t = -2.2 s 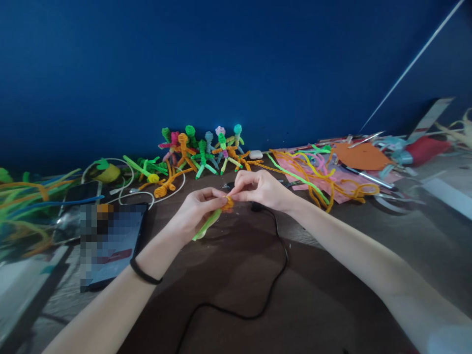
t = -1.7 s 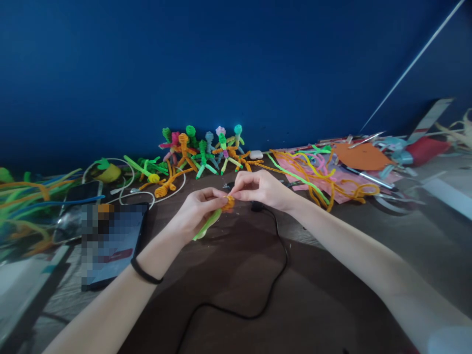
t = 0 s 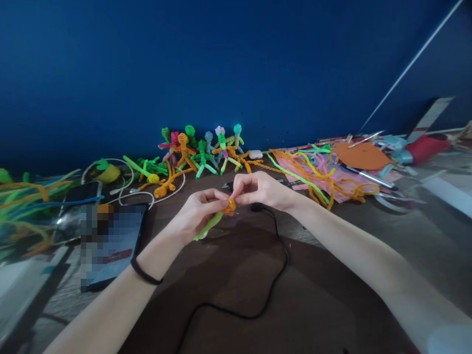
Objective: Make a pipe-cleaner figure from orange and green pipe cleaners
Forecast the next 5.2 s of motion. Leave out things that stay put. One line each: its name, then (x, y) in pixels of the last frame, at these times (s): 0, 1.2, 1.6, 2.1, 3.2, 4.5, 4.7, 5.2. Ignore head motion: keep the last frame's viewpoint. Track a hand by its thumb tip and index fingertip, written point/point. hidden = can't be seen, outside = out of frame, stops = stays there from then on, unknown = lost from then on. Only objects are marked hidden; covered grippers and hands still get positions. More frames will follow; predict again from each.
left hand: (232, 203)/(228, 202) (231, 203)/(225, 197) (231, 203)/(226, 197) (231, 203)/(226, 196) (229, 198)/(224, 192) (227, 198)/(223, 193) stops
right hand: (235, 204)/(235, 200) (233, 200)/(237, 189) (233, 200)/(237, 191) (233, 201)/(236, 193) (234, 196)/(232, 196) (232, 197)/(230, 195) (232, 196)/(230, 195) (233, 194)/(228, 192)

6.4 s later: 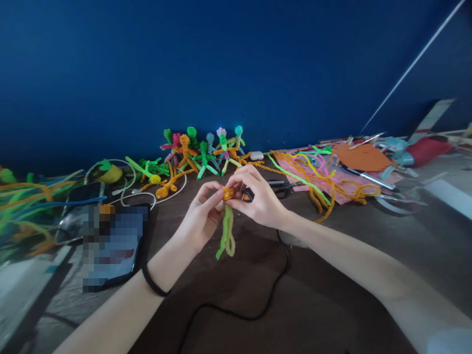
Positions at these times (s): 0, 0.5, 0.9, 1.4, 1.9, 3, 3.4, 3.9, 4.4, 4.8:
orange and green pipe-cleaner figure: (228, 219) (229, 215) (228, 213) (225, 209) (225, 210) (227, 215) (230, 210) (216, 210) (215, 213) (212, 207)
left hand: (226, 192)/(220, 189) (228, 192)/(220, 190) (232, 195)/(221, 191) (235, 198)/(224, 192) (235, 198)/(219, 186) (226, 191)/(223, 181) (231, 194)/(239, 196) (222, 195)/(220, 196) (219, 197)/(222, 199) (211, 200)/(216, 205)
right hand: (227, 202)/(228, 191) (228, 201)/(228, 192) (229, 200)/(230, 195) (228, 203)/(228, 190) (231, 201)/(223, 193) (230, 199)/(227, 190) (233, 190)/(230, 179) (234, 185)/(228, 176) (214, 207)/(211, 201) (207, 218)/(199, 203)

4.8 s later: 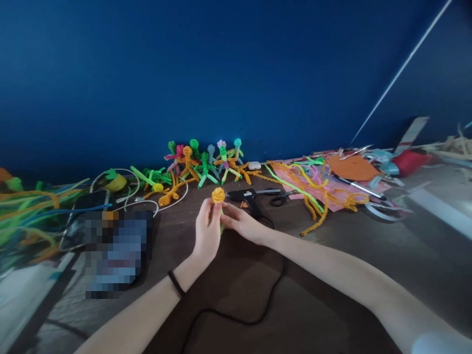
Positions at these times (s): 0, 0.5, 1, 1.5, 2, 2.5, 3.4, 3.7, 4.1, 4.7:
orange and green pipe-cleaner figure: (220, 209) (212, 214) (217, 229) (222, 257) (210, 284) (210, 258) (217, 215) (214, 213) (219, 212) (220, 214)
light green pipe cleaner: (292, 188) (292, 188) (292, 188) (292, 188) (307, 181) (303, 172) (287, 163) (250, 197) (247, 205) (236, 209)
left hand: (220, 204)/(224, 207) (211, 204)/(214, 214) (214, 208)/(215, 215) (222, 245)/(224, 236) (211, 269)/(215, 256) (212, 239)/(215, 234) (217, 204)/(221, 203) (218, 200)/(218, 200) (220, 197)/(218, 203) (223, 198)/(221, 206)
right hand: (217, 217)/(209, 206) (218, 232)/(221, 235) (226, 248)/(229, 241) (285, 199)/(285, 194) (292, 199)/(293, 193) (281, 187)/(282, 183) (260, 164)/(257, 166) (239, 196)/(242, 202) (238, 200)/(244, 207) (236, 205)/(235, 206)

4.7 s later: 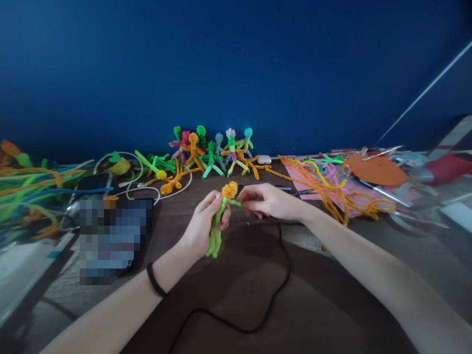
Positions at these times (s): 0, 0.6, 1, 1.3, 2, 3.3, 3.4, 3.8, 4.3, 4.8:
orange and green pipe-cleaner figure: (219, 217) (238, 240) (235, 241) (231, 229) (220, 215) (234, 232) (236, 235) (235, 232) (234, 227) (225, 212)
light green pipe cleaner: (240, 205) (249, 214) (281, 187) (286, 188) (239, 206) (246, 215) (244, 214) (259, 201) stops
left hand: (225, 196)/(222, 206) (256, 223)/(253, 237) (255, 220)/(253, 232) (241, 208)/(241, 217) (225, 197)/(224, 202) (251, 217)/(243, 214) (252, 221)/(243, 220) (247, 217)/(250, 217) (241, 211)/(246, 214) (227, 200)/(228, 199)
right hand: (241, 206)/(240, 208) (248, 208)/(248, 211) (243, 210)/(243, 217) (242, 202)/(242, 208) (238, 207)/(231, 209) (248, 212)/(245, 213) (246, 212)/(245, 214) (244, 208)/(245, 213) (245, 203)/(244, 207) (243, 206)/(242, 209)

